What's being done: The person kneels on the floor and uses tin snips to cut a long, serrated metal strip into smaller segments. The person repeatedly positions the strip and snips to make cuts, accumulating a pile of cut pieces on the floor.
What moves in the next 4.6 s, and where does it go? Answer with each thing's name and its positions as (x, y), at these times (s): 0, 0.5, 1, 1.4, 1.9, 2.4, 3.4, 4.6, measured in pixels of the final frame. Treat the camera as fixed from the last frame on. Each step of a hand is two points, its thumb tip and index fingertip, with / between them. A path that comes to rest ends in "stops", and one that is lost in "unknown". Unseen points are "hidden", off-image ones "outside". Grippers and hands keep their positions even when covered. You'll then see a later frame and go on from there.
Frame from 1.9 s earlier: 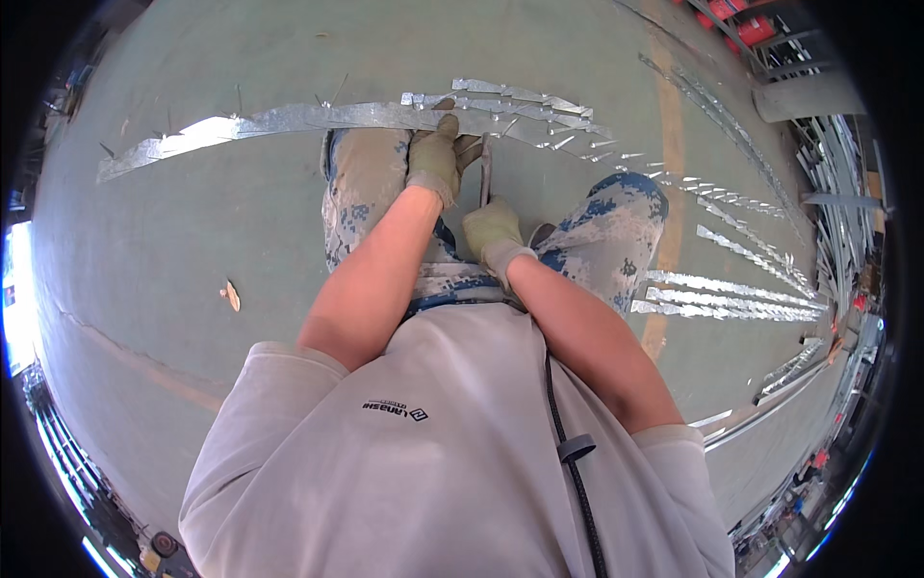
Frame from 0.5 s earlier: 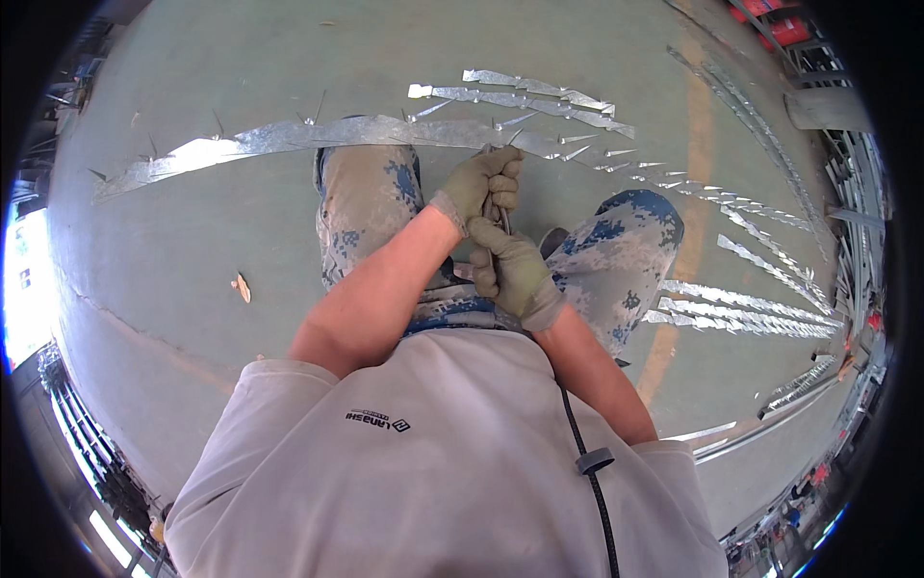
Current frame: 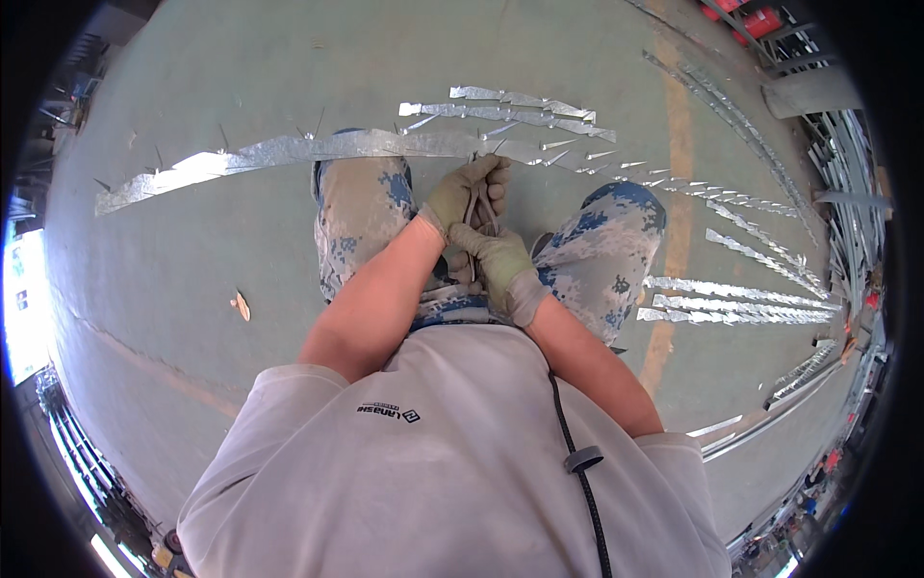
long serrated metal strip: (459, 144) (462, 140) (475, 126) (468, 119) (492, 122) (488, 142) (457, 146) (463, 143)
metal tin snips: (481, 207) (470, 201) (482, 190) (463, 194) (499, 190) (512, 198) (474, 201) (467, 198)
left hand: (487, 157)/(504, 164) (389, 126)/(416, 120) (400, 113)/(429, 106) (365, 111)/(394, 103) (428, 105)/(454, 101) (442, 126)/(464, 123) (438, 125)/(455, 120) (448, 126)/(463, 119)
right hand: (453, 228)/(457, 242) (444, 222)/(447, 242) (458, 218)/(461, 235) (444, 227)/(451, 243) (479, 211)/(475, 221) (499, 220)/(496, 232) (471, 223)/(466, 236) (448, 227)/(454, 238)

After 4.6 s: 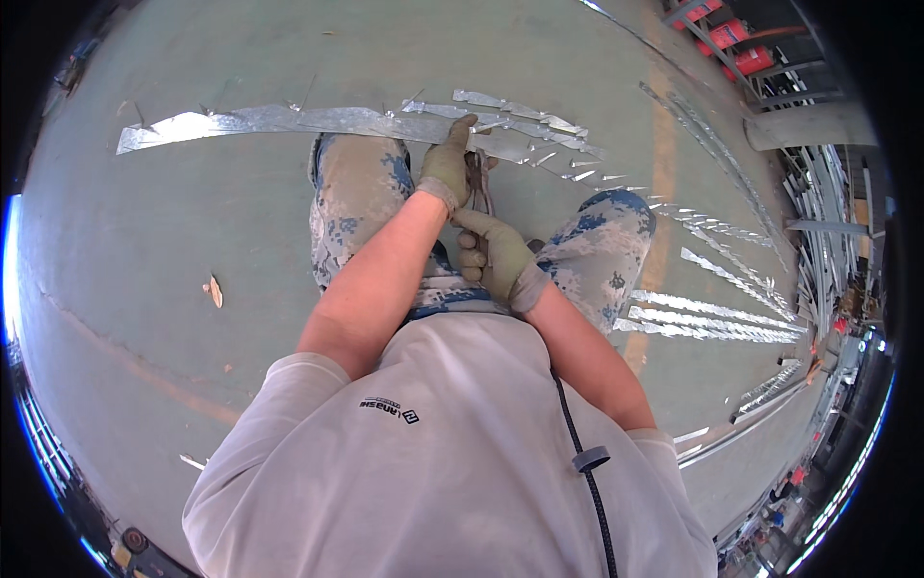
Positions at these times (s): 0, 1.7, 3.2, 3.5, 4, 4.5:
long serrated metal strip: (475, 140) (460, 138) (449, 134) (453, 135) (467, 138) (464, 138)
left hand: (464, 121)/(478, 118) (493, 154)/(502, 161) (416, 128)/(433, 124) (431, 132)/(446, 134) (486, 151)/(492, 156) (481, 154)/(492, 158)

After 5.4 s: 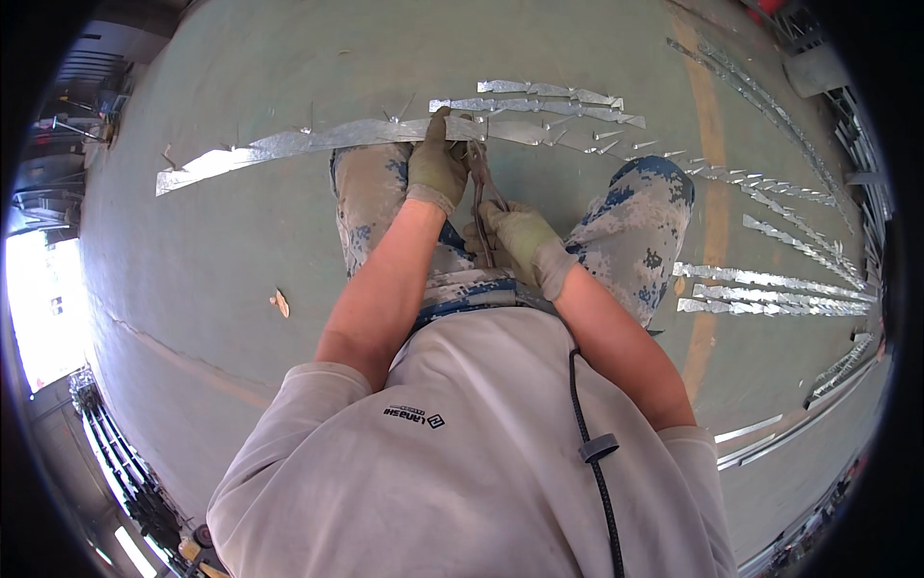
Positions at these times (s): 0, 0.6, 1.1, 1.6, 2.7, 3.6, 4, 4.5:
metal tin snips: (482, 189) (477, 189) (475, 187) (469, 196) (472, 184) (510, 164) (507, 164) (513, 143)
left hand: (434, 117)/(448, 108) (445, 120)/(454, 111) (444, 119)/(459, 114) (447, 122)/(466, 124) (424, 112)/(435, 103) (454, 110)/(462, 105) (447, 115)/(440, 99) (443, 98)/(440, 86)
right hand: (481, 203)/(474, 216) (472, 202)/(465, 213) (459, 203)/(459, 213) (461, 173)/(449, 208) (452, 191)/(455, 207) (503, 198)/(515, 197) (501, 195)/(519, 195) (516, 186)/(521, 161)

